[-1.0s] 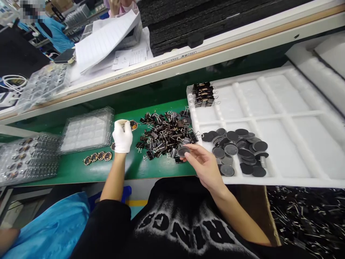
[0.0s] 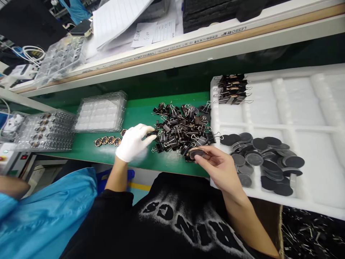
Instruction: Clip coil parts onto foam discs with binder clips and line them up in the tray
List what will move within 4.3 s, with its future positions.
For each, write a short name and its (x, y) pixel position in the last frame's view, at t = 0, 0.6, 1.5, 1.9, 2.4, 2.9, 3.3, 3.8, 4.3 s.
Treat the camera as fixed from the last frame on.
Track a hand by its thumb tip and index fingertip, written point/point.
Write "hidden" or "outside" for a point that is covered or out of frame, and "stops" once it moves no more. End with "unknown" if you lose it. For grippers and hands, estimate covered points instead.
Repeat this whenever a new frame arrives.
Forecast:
copper coil ring: (194, 154) (191, 151) (227, 154) (228, 157) (237, 154) (221, 141) (192, 149) (196, 162) (198, 160)
dark foam disc: (197, 154) (194, 153) (232, 156) (232, 158) (240, 155) (222, 142) (192, 151) (196, 165) (197, 163)
black binder clip: (153, 133) (184, 147) (211, 152) (214, 157) (223, 156) (216, 152) hidden hidden hidden
black binder clip: hidden hidden hidden hidden hidden (151, 130) (187, 139) (195, 146) (196, 147)
left hand: (157, 139)/(156, 132) (176, 138)/(174, 146) (201, 158)/(185, 160) (205, 162)/(187, 163) (190, 149)/(182, 149) (153, 126)/(148, 129) (181, 139)/(182, 138) (189, 119)/(195, 137) (199, 120)/(195, 139)
right hand: (194, 155)/(194, 149) (192, 153)/(189, 148) (226, 155)/(221, 150) (223, 159)/(221, 154) (230, 155)/(230, 149) (220, 143)/(213, 143) (187, 154)/(182, 147) (192, 164)/(186, 159) (193, 163)/(186, 159)

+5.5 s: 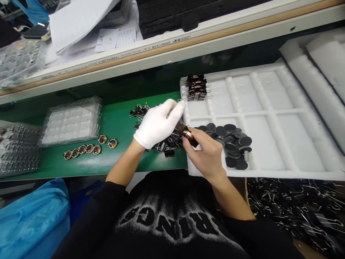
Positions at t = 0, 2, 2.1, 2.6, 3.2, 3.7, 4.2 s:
copper coil ring: (188, 135) (198, 101) stops
dark foam disc: (187, 137) (198, 102) stops
black binder clip: (194, 142) (205, 101) stops
black binder clip: (181, 128) (191, 103) stops
copper coil ring: (113, 143) (113, 147) (115, 145) (138, 146) (158, 152) (167, 146) (157, 146)
dark foam disc: hidden hidden (173, 146) (149, 150) (163, 156) (171, 150) (161, 149)
left hand: (189, 106)/(180, 120) (121, 149)/(116, 142) (122, 148)/(118, 141) (136, 143)/(139, 137) (156, 152)/(161, 141) (155, 121)/(150, 127) (151, 124)/(150, 128)

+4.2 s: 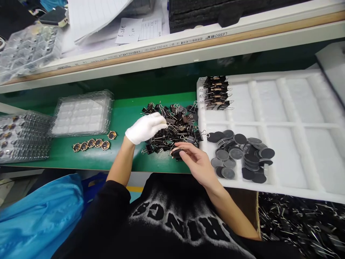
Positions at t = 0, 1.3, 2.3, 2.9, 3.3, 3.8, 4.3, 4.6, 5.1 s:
copper coil ring: (176, 151) (193, 159) (214, 134) (201, 137) (202, 135) (208, 139) (221, 142) (203, 143) (189, 150)
dark foam disc: (177, 153) (194, 161) (215, 137) (202, 140) (202, 138) (209, 141) (222, 144) (205, 146) (189, 153)
black binder clip: (165, 126) (187, 147) (192, 143) (194, 145) (195, 140) (199, 143) (213, 151) (198, 154) hidden
black binder clip: hidden hidden hidden hidden hidden hidden (162, 123) (164, 122) (186, 139)
left hand: (166, 125)/(164, 128) (187, 161)/(171, 147) (184, 149)/(170, 148) (186, 152)/(172, 153) (186, 148)/(178, 148) (192, 145)/(184, 150) (164, 125)/(162, 121) (162, 121)/(161, 119) (182, 130)/(180, 128)
right hand: (180, 151)/(176, 149) (191, 161)/(186, 159) (219, 135)/(215, 132) (202, 139)/(200, 136) (204, 138)/(203, 133) (205, 141)/(205, 139) (221, 140)/(215, 142) (201, 142)/(196, 139) (183, 152)/(180, 148)

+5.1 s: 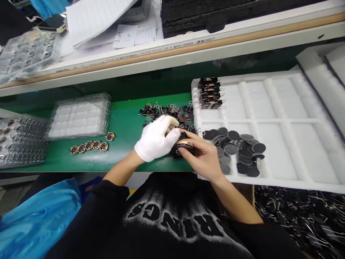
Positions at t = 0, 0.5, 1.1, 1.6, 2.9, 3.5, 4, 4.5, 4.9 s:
copper coil ring: (185, 146) (184, 141) (189, 137) (201, 131) (214, 108) (211, 111) stops
dark foam disc: (185, 149) (183, 144) (188, 139) (200, 133) (215, 109) (212, 113) stops
black binder clip: hidden hidden (194, 144) (207, 140) (220, 109) stops
black binder clip: (182, 136) (183, 131) (184, 129) hidden (207, 109) (204, 113) stops
copper coil ring: (110, 137) (110, 137) (110, 137) (110, 137) (110, 137) (110, 137) (110, 137) (109, 140) (123, 136)
dark foam disc: hidden hidden hidden hidden hidden hidden (235, 133) (223, 136) (179, 141)
left hand: (178, 128)/(175, 126) (181, 105)/(182, 125) (191, 93)/(184, 119) unknown
right hand: (179, 148)/(176, 145) (178, 143)/(175, 139) (181, 138)/(181, 141) (193, 134)/(192, 131) (221, 113)/(221, 105) (230, 133)/(226, 129) (230, 134)/(233, 132) (217, 133)/(220, 129) (181, 141)/(180, 137)

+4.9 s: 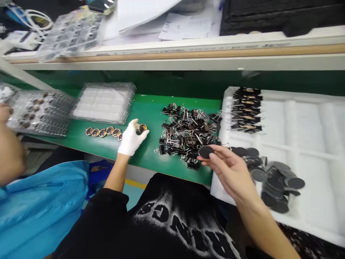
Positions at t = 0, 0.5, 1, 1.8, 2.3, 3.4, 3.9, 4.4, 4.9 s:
copper coil ring: (142, 129) (195, 152) (209, 162) (214, 150) (213, 157) (219, 144) (221, 146) (210, 152) (214, 160)
dark foam disc: (206, 152) (197, 153) (211, 162) (216, 153) (215, 159) (221, 147) (223, 148) (212, 155) (215, 162)
black binder clip: hidden hidden (180, 134) (207, 143) (205, 151) (213, 151) (217, 156) hidden hidden
black binder clip: hidden hidden hidden hidden hidden hidden (165, 125) (200, 144) (201, 154)
left hand: (147, 131)/(138, 120) (199, 160)/(205, 137) (184, 134)/(175, 135) (199, 152)/(183, 154) (206, 162)/(182, 157) (194, 148)/(181, 150) (164, 123)/(161, 123) (192, 136)/(194, 142) (200, 162)/(179, 155)
right hand: (210, 152)/(209, 147) (204, 168)/(198, 160) (208, 161)/(205, 160) (215, 153)/(210, 147) (212, 161)/(209, 155) (221, 144)/(218, 142) (224, 146)/(219, 142) (207, 153)/(206, 147) (211, 160)/(209, 156)

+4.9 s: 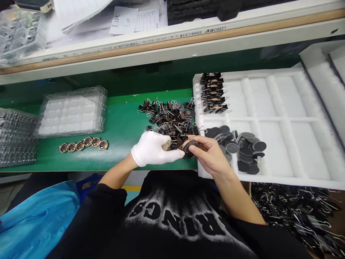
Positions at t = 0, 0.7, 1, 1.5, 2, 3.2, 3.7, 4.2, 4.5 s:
copper coil ring: (189, 145) (199, 146) (199, 148) (225, 101) (241, 71) (235, 78) stops
dark foam disc: (190, 147) (200, 146) (200, 147) (228, 128) (240, 73) (235, 80) stops
black binder clip: hidden hidden hidden hidden (248, 72) (242, 78) stops
black binder clip: (178, 143) (186, 149) (188, 150) (217, 138) (235, 71) (228, 80) stops
copper coil ring: (103, 145) (103, 145) (103, 145) (103, 145) (103, 145) hidden (110, 143) (165, 147) (175, 151)
dark foam disc: hidden hidden hidden hidden hidden hidden (183, 147) (171, 145) (179, 149)
left hand: (179, 151)/(159, 149) (177, 152)/(159, 155) (181, 153)/(163, 154) (230, 126)/(210, 142) (240, 74)/(231, 72) (111, 144)/(106, 133) (120, 146)/(112, 138) (178, 150)/(173, 138) (183, 154)/(179, 143)
right hand: (186, 146)/(185, 143) (193, 148)/(190, 146) (194, 152)/(190, 148) (228, 137)/(223, 133) (246, 142)/(246, 136) unknown

